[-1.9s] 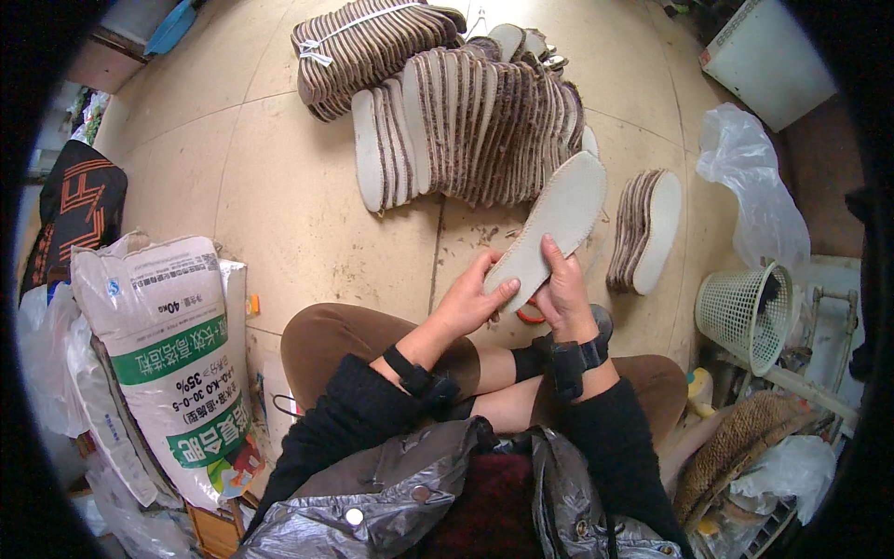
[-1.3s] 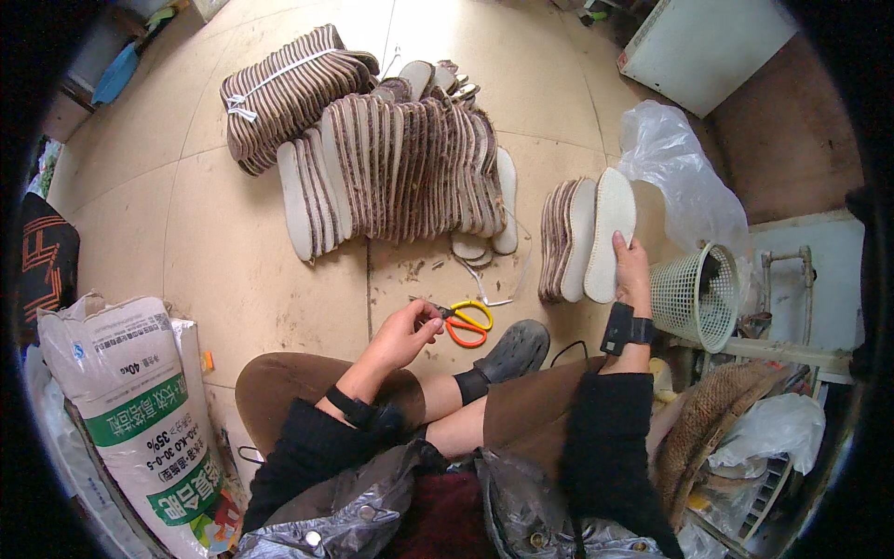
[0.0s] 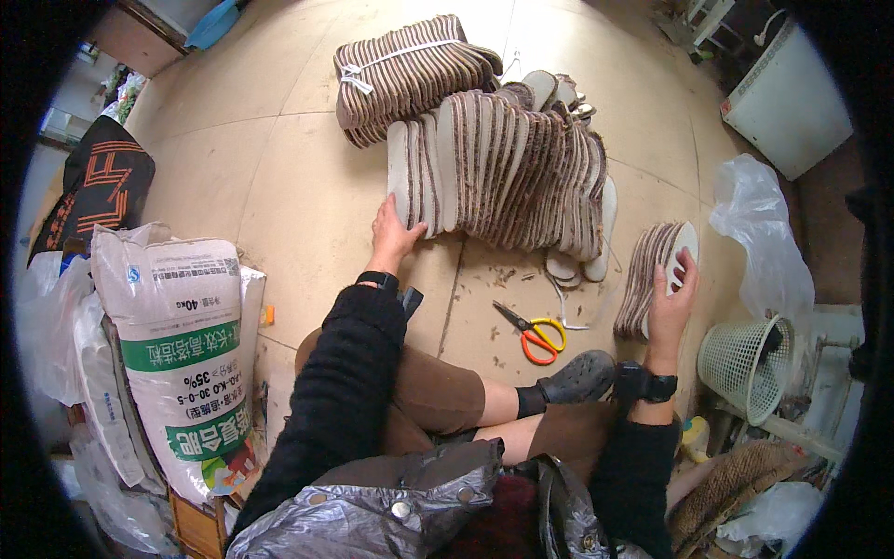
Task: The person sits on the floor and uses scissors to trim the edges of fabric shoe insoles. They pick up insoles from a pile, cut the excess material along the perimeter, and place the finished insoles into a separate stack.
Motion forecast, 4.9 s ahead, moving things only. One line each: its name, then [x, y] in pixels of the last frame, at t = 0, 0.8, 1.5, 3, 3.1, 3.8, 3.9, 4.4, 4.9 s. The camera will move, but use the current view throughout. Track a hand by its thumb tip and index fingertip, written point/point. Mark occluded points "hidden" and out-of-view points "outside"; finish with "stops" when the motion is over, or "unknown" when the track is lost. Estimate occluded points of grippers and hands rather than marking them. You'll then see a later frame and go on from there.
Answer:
light brown plush insole: hidden [423, 168] [436, 157] [558, 245] [574, 267] [505, 314] [499, 299] [507, 300] [519, 306]
dark brown plush insole: hidden hidden [444, 157] [573, 250] [587, 277] [565, 334] [567, 332] [563, 320] [542, 319]
left hand: [423, 225]/[388, 195] [430, 236]/[411, 186] [444, 216]/[444, 186] [523, 315]/[513, 259] [530, 341]/[525, 286] [476, 344]/[497, 335] [478, 340]/[495, 328] [497, 348]/[508, 326] [509, 357]/[504, 350]
right hand: [658, 270]/[682, 253] [573, 287]/[592, 254] [566, 291]/[582, 258] [558, 311]/[545, 281] [555, 312]/[540, 283] [561, 353]/[540, 337] [562, 349]/[546, 333] [553, 340]/[549, 323] [566, 337]/[584, 330]

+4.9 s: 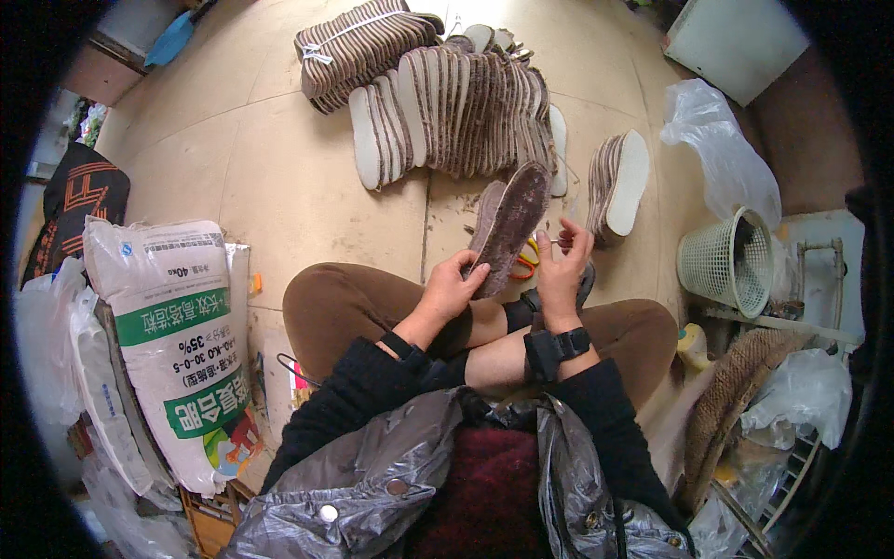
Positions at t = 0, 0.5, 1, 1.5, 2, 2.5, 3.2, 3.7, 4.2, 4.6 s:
light brown plush insole: [487, 219] [514, 217] [500, 215] [466, 209] [447, 202] [476, 186] [482, 190] [466, 203] [501, 202] [528, 202]
dark brown plush insole: [511, 228] [538, 234] [527, 231] [505, 239] [502, 244] [498, 246] [501, 245] [509, 235] [531, 250] [527, 245]
left hand: [487, 268]/[482, 265] [491, 283]/[486, 275] [486, 273]/[481, 265] [474, 245]/[472, 242] [447, 231]/[448, 236] [465, 241]/[461, 247] [471, 246]/[468, 252] [470, 246]/[467, 250] [493, 279]/[490, 278] [487, 266]/[488, 266]
right hand: [536, 235]/[552, 228] [527, 237]/[535, 252] [578, 222]/[570, 225] [507, 249]/[496, 245] [505, 248]/[491, 247] [502, 250]/[487, 248] [502, 249]/[489, 247] [509, 245]/[498, 244] [600, 213]/[588, 208] [594, 217]/[588, 218]

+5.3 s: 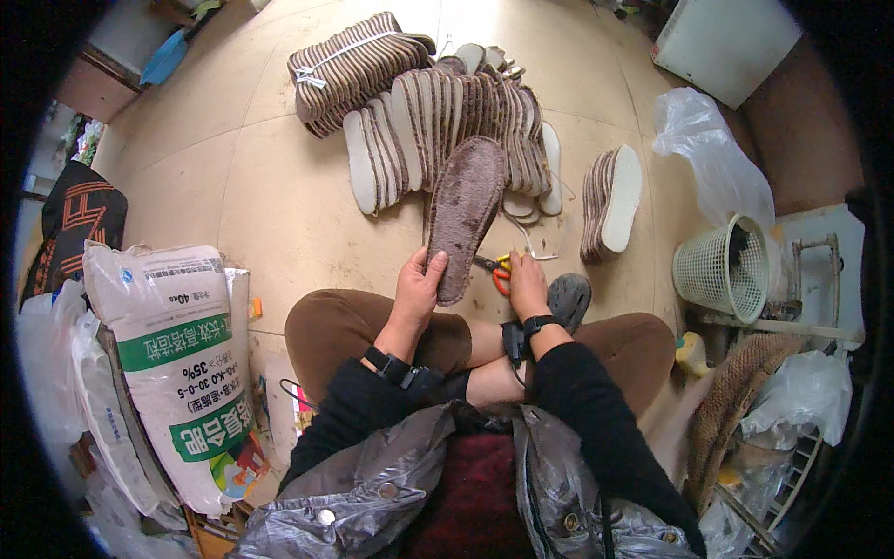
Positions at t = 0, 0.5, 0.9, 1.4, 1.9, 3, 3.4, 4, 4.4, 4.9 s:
orange and yellow scissors: [499, 268] [530, 237] [592, 233] [598, 232] [573, 236] [498, 285] stops
light brown plush insole: [433, 217] hidden hidden hidden hidden [492, 230] [455, 223] [469, 230] [477, 231] [488, 232]
dark brown plush insole: [465, 217] [468, 216] [494, 231] [496, 234] [478, 226] [485, 218] [488, 215] [509, 222] [495, 269] [444, 216]
left hand: [442, 251]/[450, 248] [447, 252]/[454, 247] [464, 267]/[470, 263] [466, 270]/[471, 264] [447, 255]/[459, 253] [464, 263]/[472, 264] [436, 249]/[453, 250] [447, 254]/[466, 252] [450, 256]/[457, 252] [446, 257]/[446, 244]
right hand: [514, 274]/[513, 251] [534, 231]/[517, 226] [559, 235]/[551, 225] [554, 235]/[551, 232] [550, 228]/[534, 229] [489, 253]/[501, 265] [516, 252]/[527, 243] [503, 244]/[486, 246] stops

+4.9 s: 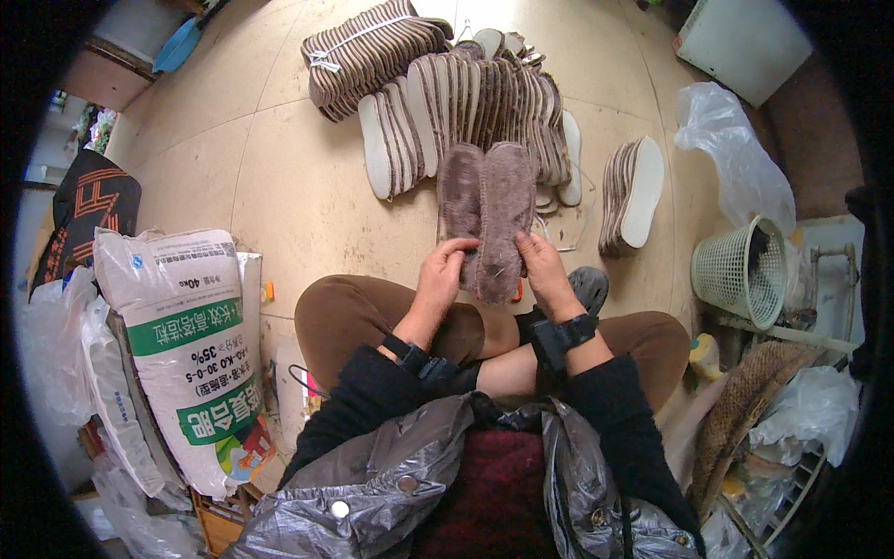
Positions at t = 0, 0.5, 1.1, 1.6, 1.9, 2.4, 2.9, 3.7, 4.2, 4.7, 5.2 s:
orange and yellow scissors: [518, 286] [518, 286] [518, 286] [518, 286] [518, 286] [518, 286] [518, 286] [518, 286] [518, 286] [518, 286] [522, 263]
light brown plush insole: [504, 221] [487, 220] [482, 222] [476, 222] [482, 218] [483, 223] [522, 247] [533, 257] [536, 257] [520, 231] [506, 220]
dark brown plush insole: [460, 203] [462, 225] hidden hidden hidden hidden hidden hidden [512, 225] [490, 204] [474, 196]
left hand: [461, 245]/[462, 231] [472, 249]/[478, 254] [470, 248]/[477, 253] [467, 244]/[473, 256] [470, 246]/[475, 258] [472, 247]/[478, 255] [496, 274]/[494, 279] [498, 280]/[497, 282] [495, 275]/[495, 277] [482, 257]/[484, 261] [472, 249]/[476, 250]
right hand: [521, 231]/[504, 239] [504, 247]/[511, 254] [497, 257]/[500, 250] [507, 254]/[512, 251] [484, 274]/[490, 265] [525, 242]/[529, 235] [564, 213]/[545, 217] [590, 207]/[582, 210] [595, 209]/[585, 212] [546, 232]/[554, 227] [523, 281]/[531, 246]

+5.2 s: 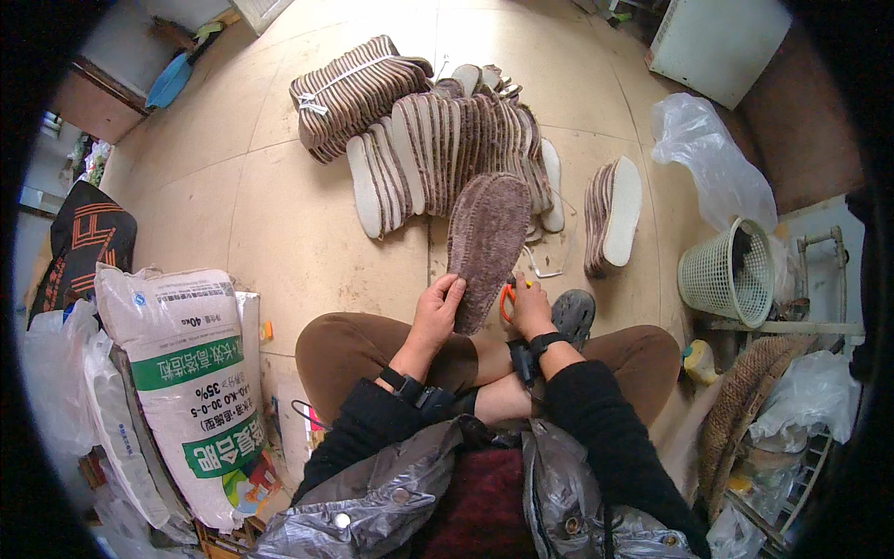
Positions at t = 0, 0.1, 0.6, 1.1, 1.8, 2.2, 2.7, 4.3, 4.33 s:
orange and yellow scissors: [508, 292] [506, 285] [558, 242] [566, 240] [511, 294] stops
light brown plush insole: [492, 252] [485, 247] [488, 250] [496, 256] [480, 248] [508, 267] [532, 269] [526, 187] [533, 185]
dark brown plush insole: [460, 231] [451, 229] [456, 232] [464, 237] [450, 229] [463, 233] [514, 256] [518, 240] [522, 239]
left hand: [461, 282]/[466, 282] [455, 278]/[460, 280] [459, 282]/[460, 287] [465, 287]/[465, 289] [458, 281]/[459, 281] [465, 287]/[467, 274] [491, 316]/[514, 285] [495, 305]/[493, 311] [495, 305]/[494, 311]
right hand: [513, 309]/[519, 274] [506, 304]/[512, 275] [536, 250]/[530, 241] [534, 246]/[540, 238] [505, 287]/[513, 278] [524, 254]/[517, 247] [534, 248]/[510, 245] [522, 250]/[511, 241] [525, 248]/[514, 238]

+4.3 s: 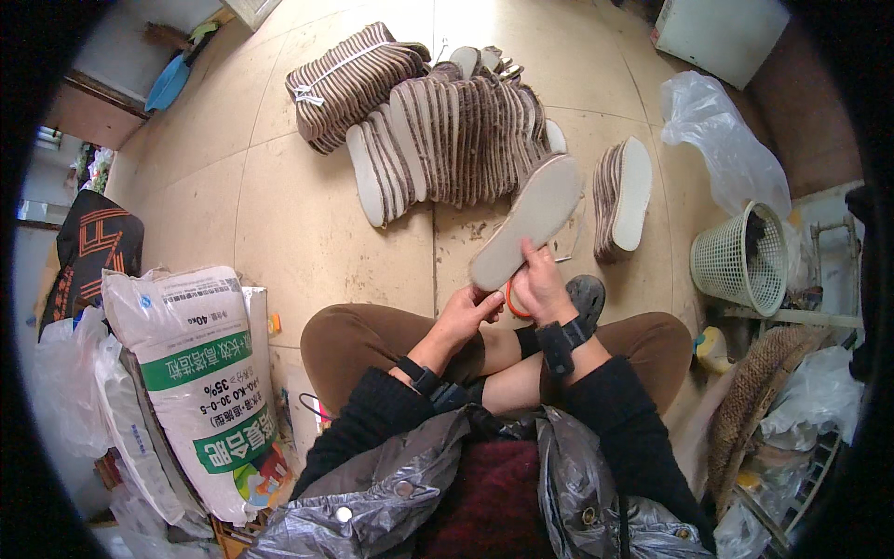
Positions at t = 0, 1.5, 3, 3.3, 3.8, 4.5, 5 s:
dark brown plush insole: [528, 224] [635, 196] stops
mauve plush insole: hidden [401, 165] [460, 250] [453, 249] [433, 235] hidden hidden
mauve plush insole: hidden hidden [473, 245] [499, 240] [466, 246] [495, 271] [498, 275]
left hand: [501, 293]/[500, 299] [426, 201]/[401, 191] [465, 277]/[465, 269] [452, 270]/[448, 252] [449, 265]/[453, 262] [484, 281]/[484, 287] [485, 285]/[486, 288]
right hand: [530, 233]/[519, 223] [660, 201]/[677, 201] [490, 287]/[482, 266] [512, 268]/[497, 258] [489, 282]/[479, 276] [520, 244]/[519, 255] [544, 232]/[536, 236]

